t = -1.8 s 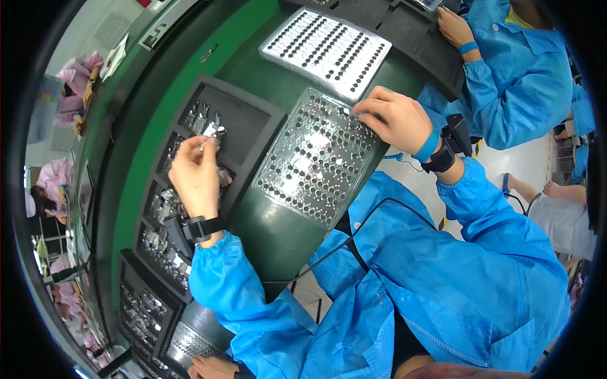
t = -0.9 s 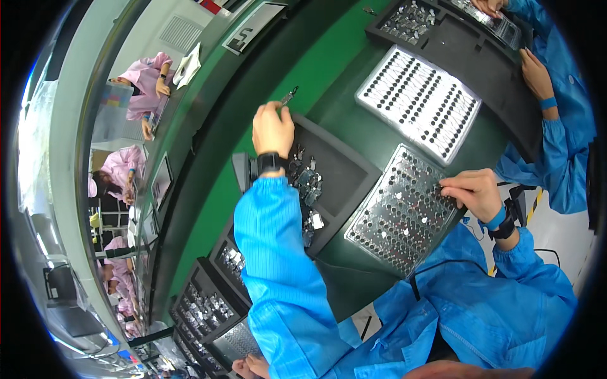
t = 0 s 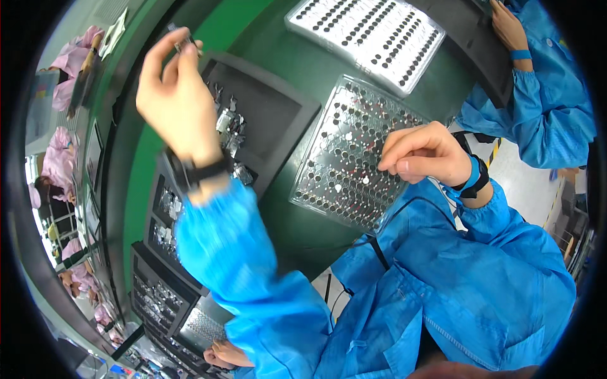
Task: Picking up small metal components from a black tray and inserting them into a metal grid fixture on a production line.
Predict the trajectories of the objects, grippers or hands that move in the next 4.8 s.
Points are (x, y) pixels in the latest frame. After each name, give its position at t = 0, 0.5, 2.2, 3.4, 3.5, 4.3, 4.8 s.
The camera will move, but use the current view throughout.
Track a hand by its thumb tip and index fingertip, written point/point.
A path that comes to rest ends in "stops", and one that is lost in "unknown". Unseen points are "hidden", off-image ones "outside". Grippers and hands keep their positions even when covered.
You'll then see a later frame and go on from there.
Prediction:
small silver component with black tip: (184, 41) (347, 221) (351, 228) (351, 245) (351, 248) (353, 246) (355, 245)
left hand: (192, 46)/(182, 33) (359, 226)/(350, 214) (359, 236)/(357, 229) (353, 245)/(353, 232) (354, 246)/(353, 233) (358, 242)/(357, 228) (360, 244)/(359, 230)
right hand: (398, 168)/(383, 166) (376, 208)/(358, 203) (380, 218)/(373, 215) (371, 241)/(370, 237) (372, 243)/(370, 238) (375, 239)/(372, 237) (378, 237)/(379, 232)

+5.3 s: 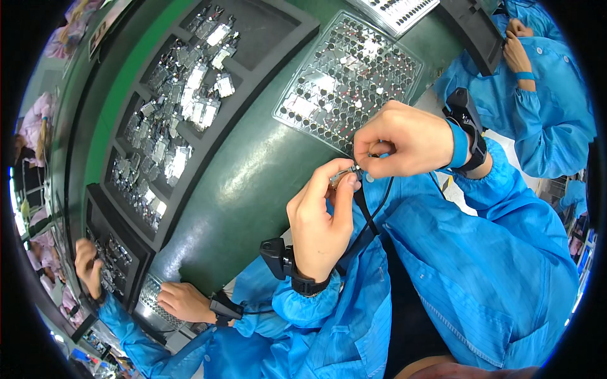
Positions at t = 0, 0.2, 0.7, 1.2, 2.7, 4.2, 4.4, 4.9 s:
small silver component with black tip: (345, 173) (348, 171) (346, 172) (345, 173) (340, 171) (264, 42) (265, 52) (265, 52)
left hand: (351, 176)/(349, 161) (350, 176)/(349, 161) (350, 175)/(347, 159) (352, 176)/(349, 160) (347, 174)/(343, 157) (254, 41)/(244, 49) (255, 48)/(244, 53) (237, 12)/(222, 19)
right hand: (373, 165)/(372, 165) (373, 164)/(374, 163) (371, 162)/(370, 160) (370, 165)/(370, 162) (367, 162)/(362, 163) (374, 169)/(364, 143) (373, 169)/(365, 145) (363, 71)/(358, 61)

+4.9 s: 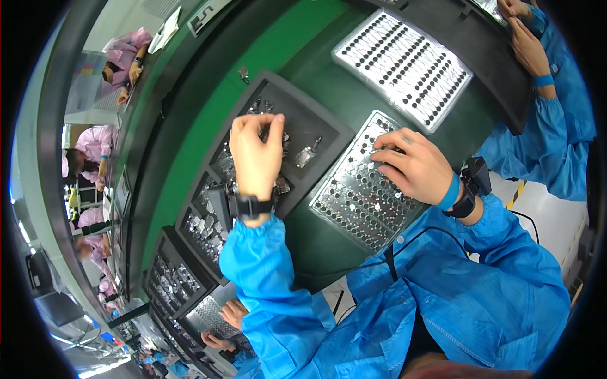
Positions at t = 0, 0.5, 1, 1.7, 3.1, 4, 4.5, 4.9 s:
small silver component with black tip: (244, 75) (241, 80) (230, 70) (292, 270) (308, 272) (313, 267) stops
left hand: (279, 118)/(269, 119) (248, 83)/(237, 86) (236, 77)/(228, 76) (328, 236)/(319, 222) (341, 246)/(334, 230) (345, 243)/(338, 230) stops
right hand: (386, 171)/(382, 162) (383, 175)/(383, 171) (405, 157)/(401, 153) (382, 201)/(371, 190) (362, 237)/(359, 236) (363, 235)/(362, 233) stops

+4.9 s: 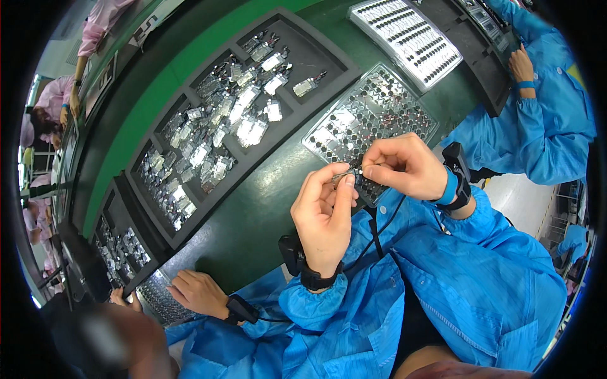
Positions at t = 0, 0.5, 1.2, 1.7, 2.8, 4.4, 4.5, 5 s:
small silver component with black tip: (345, 174) (352, 182) (353, 177) (352, 176) (307, 89) hidden (294, 84) (294, 84)
small silver component with black tip: outside outside outside outside outside outside outside (383, 64)
left hand: (350, 180)/(343, 164) (356, 186)/(356, 176) (357, 181)/(355, 167) (354, 180)/(352, 167) (301, 95)/(292, 87) outside (412, 11)/(415, 4) (468, 166)/(474, 152)
right hand: (369, 171)/(368, 170) (374, 182)/(372, 178) (374, 176)/(370, 173) (374, 173)/(371, 170) (391, 137)/(389, 136) (402, 119)/(399, 120) (405, 120)/(402, 120) (381, 163)/(372, 140)

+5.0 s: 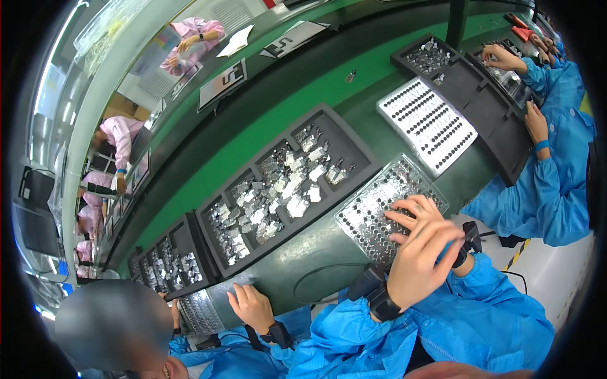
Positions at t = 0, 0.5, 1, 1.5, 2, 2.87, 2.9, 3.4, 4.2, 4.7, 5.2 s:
small silver component with black tip: (377, 173) (376, 266) (424, 285) (374, 230) (372, 230) (366, 235) (366, 236) (372, 243) (375, 244) stops
left hand: (453, 242)/(456, 232) (370, 281)/(367, 271) (415, 301)/(416, 292) (367, 243)/(366, 235) (370, 239)/(369, 233) (370, 244)/(367, 235) (368, 244)/(365, 235) (369, 250)/(369, 240) (372, 252)/(372, 241) (375, 250)/(375, 242) (378, 253)/(379, 243)
right hand: (397, 236)/(391, 216) (395, 223)/(395, 219) (391, 225)/(389, 220) (403, 211)/(397, 210) (393, 227)/(388, 217) (388, 240)/(388, 237) (389, 239)/(389, 237) (393, 244)/(392, 242) (393, 247)/(393, 246) stops

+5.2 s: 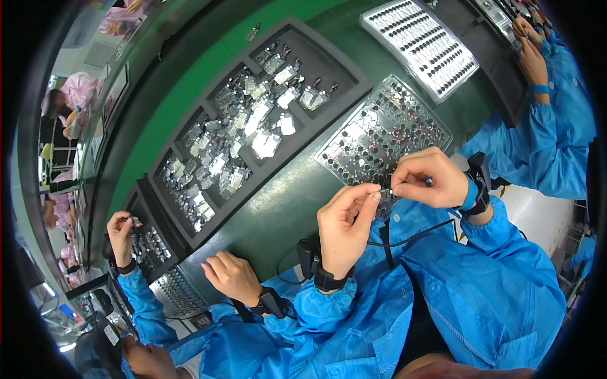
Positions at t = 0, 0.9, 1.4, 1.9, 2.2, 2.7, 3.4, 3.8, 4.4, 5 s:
small silver component with black tip: (252, 33) (252, 33) (252, 33) (223, 44) outside (348, 149) (374, 170) stops
left hand: (375, 198)/(376, 185) (304, 92)/(298, 88) (248, 41)/(242, 43) (218, 54)/(208, 53) (189, 30)/(183, 25) (332, 152)/(324, 134) (372, 176)/(364, 159) (379, 178)/(372, 161) stops
right hand: (399, 191)/(399, 188) (400, 153)/(396, 146) (402, 154)/(398, 146) (423, 130)/(417, 130) (414, 131)/(411, 123) (395, 136)/(393, 130) (398, 167)/(400, 161) (398, 167)/(400, 162) (396, 168)/(394, 160) (397, 168)/(394, 162)

